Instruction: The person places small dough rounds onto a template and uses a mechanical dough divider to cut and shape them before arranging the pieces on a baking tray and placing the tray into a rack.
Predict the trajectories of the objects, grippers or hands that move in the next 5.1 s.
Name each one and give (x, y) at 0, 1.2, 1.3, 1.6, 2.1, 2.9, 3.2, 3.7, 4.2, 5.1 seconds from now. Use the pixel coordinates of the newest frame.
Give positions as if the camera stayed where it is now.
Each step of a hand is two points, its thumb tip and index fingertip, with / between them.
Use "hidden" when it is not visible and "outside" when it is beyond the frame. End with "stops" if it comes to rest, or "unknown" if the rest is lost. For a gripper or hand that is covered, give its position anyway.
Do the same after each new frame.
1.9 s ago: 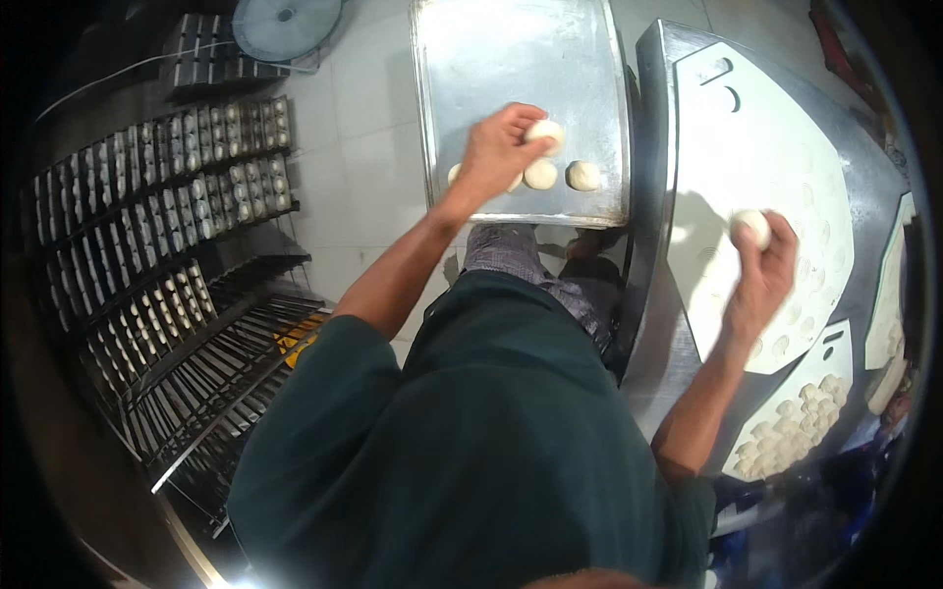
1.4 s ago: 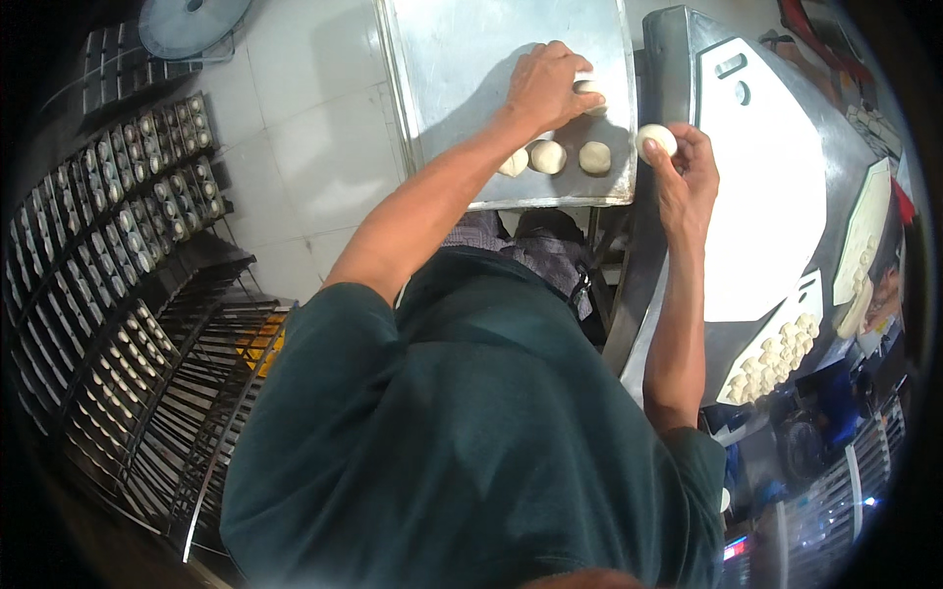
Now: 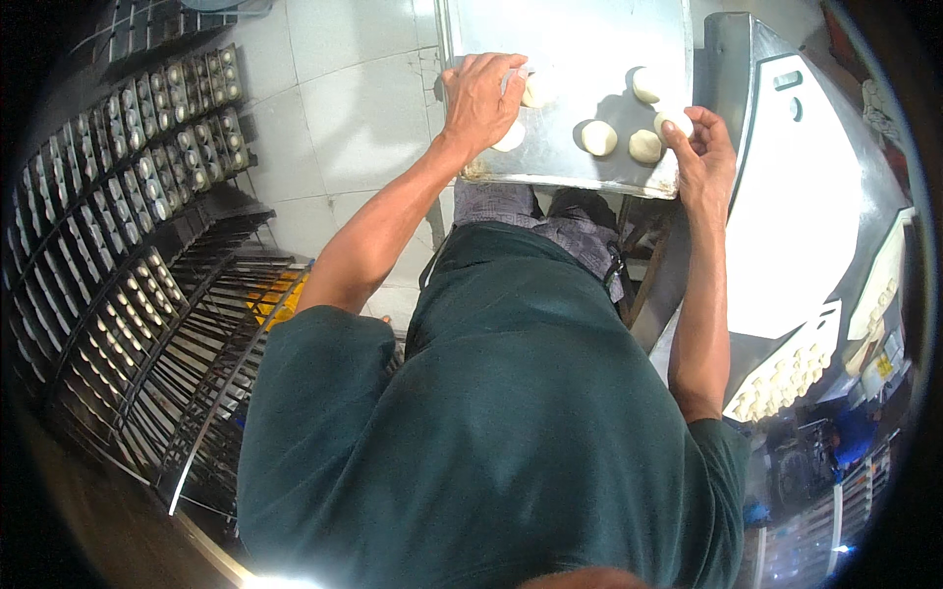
round dough ball: (673, 125) (660, 147) (659, 145) (666, 143) (656, 46) (647, 35) stops
round dough ball: (526, 90) (551, 130) (550, 130) (551, 133) stops
white plastic dough template: (787, 368) (787, 368) (787, 368) (787, 368) (787, 368) (787, 368) (787, 368) (784, 367) (756, 367) (607, 350)
round dough ball: hidden hidden hidden hidden hidden hidden (751, 400) (751, 400) (720, 416) (633, 388)
round dough ball: hidden hidden hidden hidden hidden hidden (748, 412) (748, 412) (737, 415) (663, 364)
left hand: (518, 78)/(523, 66) (558, 199)/(569, 141) (558, 200)/(568, 141) (561, 202)/(569, 141) (562, 186)/(550, 118) (565, 181)/(559, 113) (604, 204)/(627, 149) (653, 258)/(680, 231) (660, 262)/(660, 251) (647, 242)/(638, 255)
right hand: (663, 122)/(680, 115) (647, 146)/(665, 135) (647, 146)/(665, 135) (653, 139)/(671, 129) (645, 46)/(663, 35) (613, 81)/(653, 38) (769, 263)/(791, 263) (821, 278)/(826, 291) (684, 339)/(700, 339) (516, 403)/(511, 391)

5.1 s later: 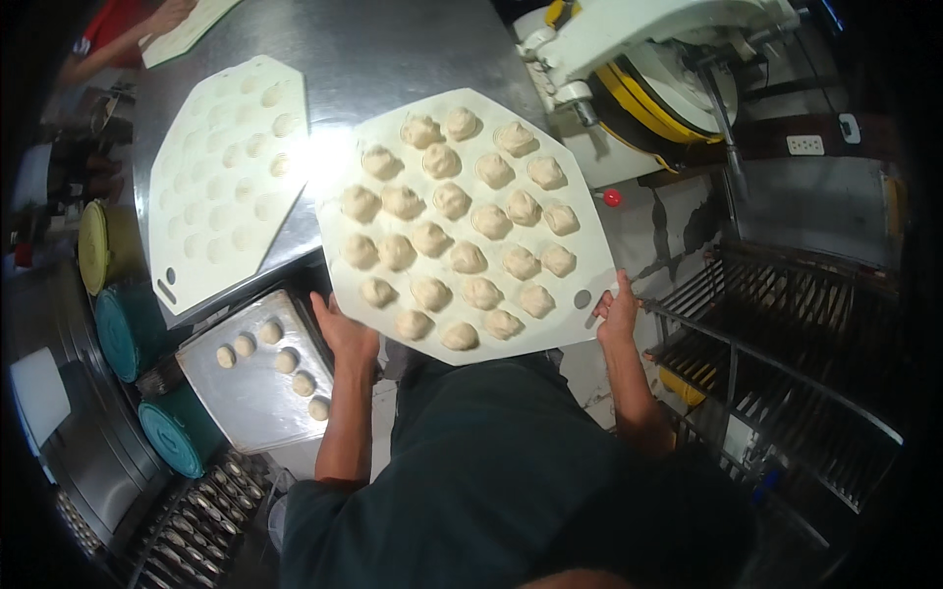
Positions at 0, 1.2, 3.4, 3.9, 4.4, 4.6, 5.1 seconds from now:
white plastic dough template: (460, 228) (636, 158) (672, 159) stops
long chrome press lever: hidden hidden hidden hidden hidden (893, 228) (856, 203)
left hand: (316, 292)/(349, 267) (589, 149)/(589, 155) (727, 32)/outside (689, 11)/outside unknown
right hand: (618, 270)/(606, 280) (704, 218)/(695, 217) unknown

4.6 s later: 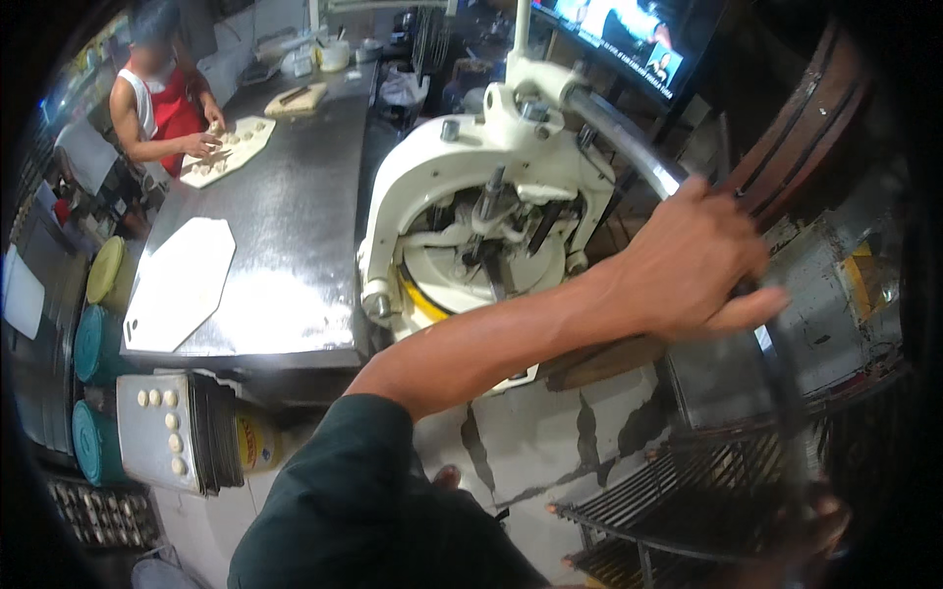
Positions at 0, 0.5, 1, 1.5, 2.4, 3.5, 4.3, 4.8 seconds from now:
long chrome press lever: (737, 280) (742, 305) (763, 329) (743, 325) (642, 307) (684, 254) (715, 286) (709, 291)
short metal cutting lever: (497, 277) (497, 277) (497, 277) (525, 302) (508, 300) stops
lever with red knob: (419, 378) (419, 378) (419, 378) (419, 378) (419, 378) (364, 408) stops
left hand: (773, 303)/(732, 271) (602, 389)/(614, 357) (498, 390)/(499, 374) (588, 351)/(581, 349) (514, 368)/(510, 355) (375, 415)/(374, 408) stops
right hand: (811, 495)/(818, 454) (715, 561)/(733, 536) (695, 558)/(718, 528) (668, 571)/(700, 541) (579, 514)/(593, 500) (575, 518)/(591, 511) (591, 526)/(603, 517) (587, 516)/(600, 511)

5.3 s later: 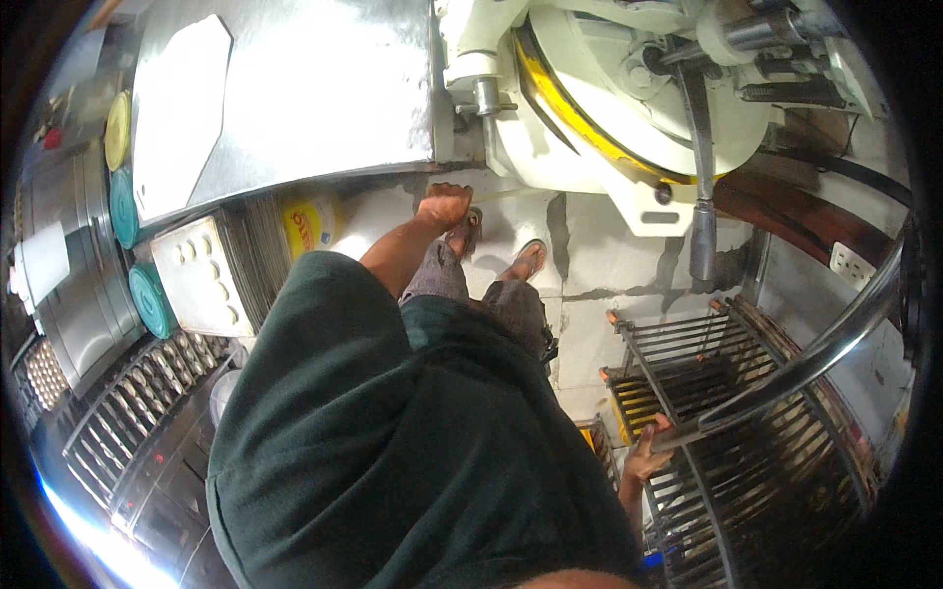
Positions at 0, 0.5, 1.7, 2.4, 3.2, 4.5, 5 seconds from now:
long chrome press lever: (869, 309) (879, 277) (841, 346) (758, 210) (683, 156) (698, 161) (681, 168)
lever with red knob: (448, 200) (446, 203) (444, 200) (437, 202) (427, 200) (432, 205) (528, 183)
left hand: (462, 203)/(460, 197) (461, 205)/(458, 196) (459, 203)/(456, 196) (454, 207)/(449, 191) (448, 207)/(445, 191) (463, 207)/(447, 190) (555, 187)/(540, 180)
right hand: (647, 424)/(654, 419) (643, 427)/(657, 420) (646, 428)/(658, 419) (633, 423)/(652, 416) (628, 422)/(640, 418) stops

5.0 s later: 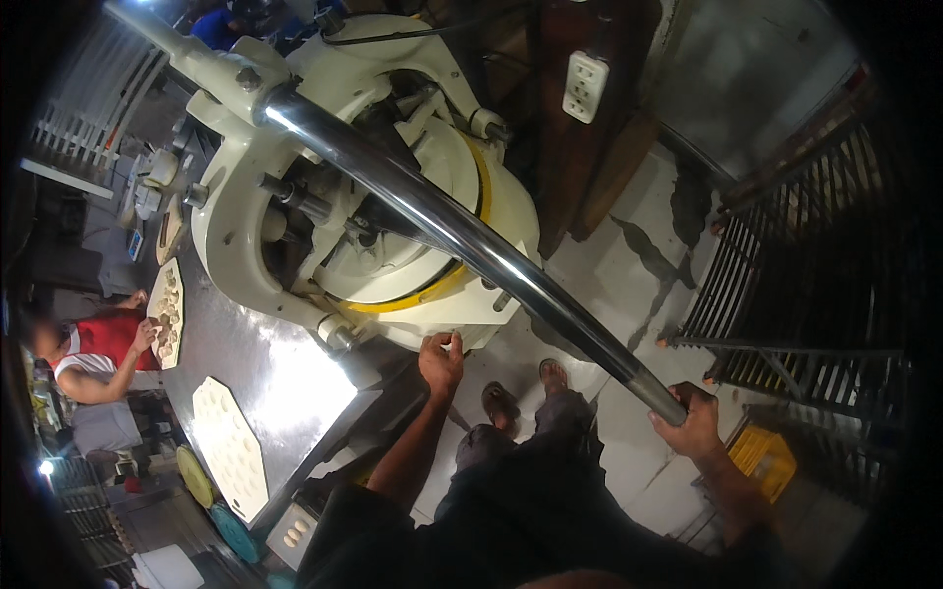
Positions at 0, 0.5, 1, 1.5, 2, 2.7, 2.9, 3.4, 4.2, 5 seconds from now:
white plastic dough template: (471, 302) (471, 302) (471, 302) (471, 302) (471, 302) (447, 293) (485, 315) (519, 372) (298, 463) (249, 456)
long chrome press lever: (471, 243) (660, 171) hidden hidden hidden hidden hidden hidden hidden hidden
round dough ball: hidden hidden hidden hidden hidden hidden hidden (524, 269) (266, 403) (273, 438)
round dough ball: hidden hidden hidden hidden hidden hidden hidden (486, 279) (248, 410) (256, 415)
left hand: (458, 333)/(450, 338) (420, 369)/(415, 367) (352, 363)/(344, 365) (351, 367)/(345, 368) (345, 359)/(338, 363) (369, 378)/(375, 379) (392, 382)/(417, 369) (448, 442)/(469, 422) (284, 509)/(288, 488) (272, 531)/(277, 525)
right hand: (651, 414)/(669, 397) (803, 453)/(804, 431) unknown

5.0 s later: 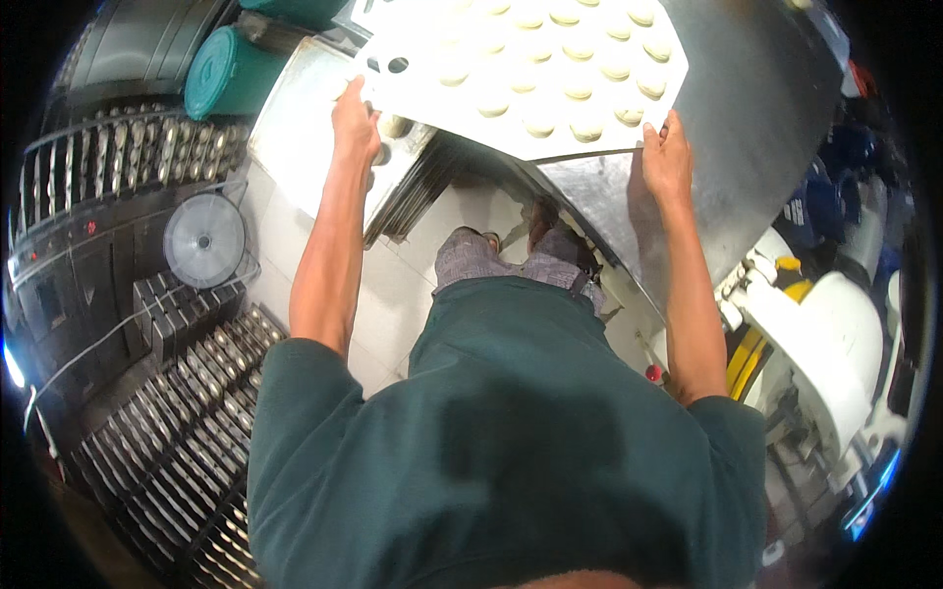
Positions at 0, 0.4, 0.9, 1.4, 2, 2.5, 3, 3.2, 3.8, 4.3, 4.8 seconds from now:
white plastic dough template: (538, 62) (525, 31) stops
round dough ball: (586, 127) (548, 95) (642, 249) (673, 227) (674, 251) (686, 235) (692, 226) (692, 266) (695, 232) (698, 242) (695, 257)
round dough ball: (629, 112) (611, 102) (588, 91) (636, 184) (629, 196) (634, 191) (641, 189) (610, 175) (620, 174) (602, 172) (595, 171)
left hand: (365, 81)/(374, 80) (427, 74)/(404, 54) (609, 100)/(620, 81) (647, 199)/(648, 188) (647, 203)/(646, 195) (653, 203)/(655, 194) (654, 200)/(654, 194) (632, 188)/(631, 181) (634, 184)/(636, 177) (615, 184)/(621, 177) (613, 185)/(619, 179)
right hand: (650, 127)/(674, 116) (557, 109)/(558, 80) (634, 249)/(648, 234) (665, 219)/(673, 219) (665, 242)/(667, 238) (672, 234)/(674, 228) (677, 228)/(679, 220) (679, 250)/(681, 242) (682, 225)/(684, 221) (683, 234)/(685, 228) (682, 240)/(684, 235)

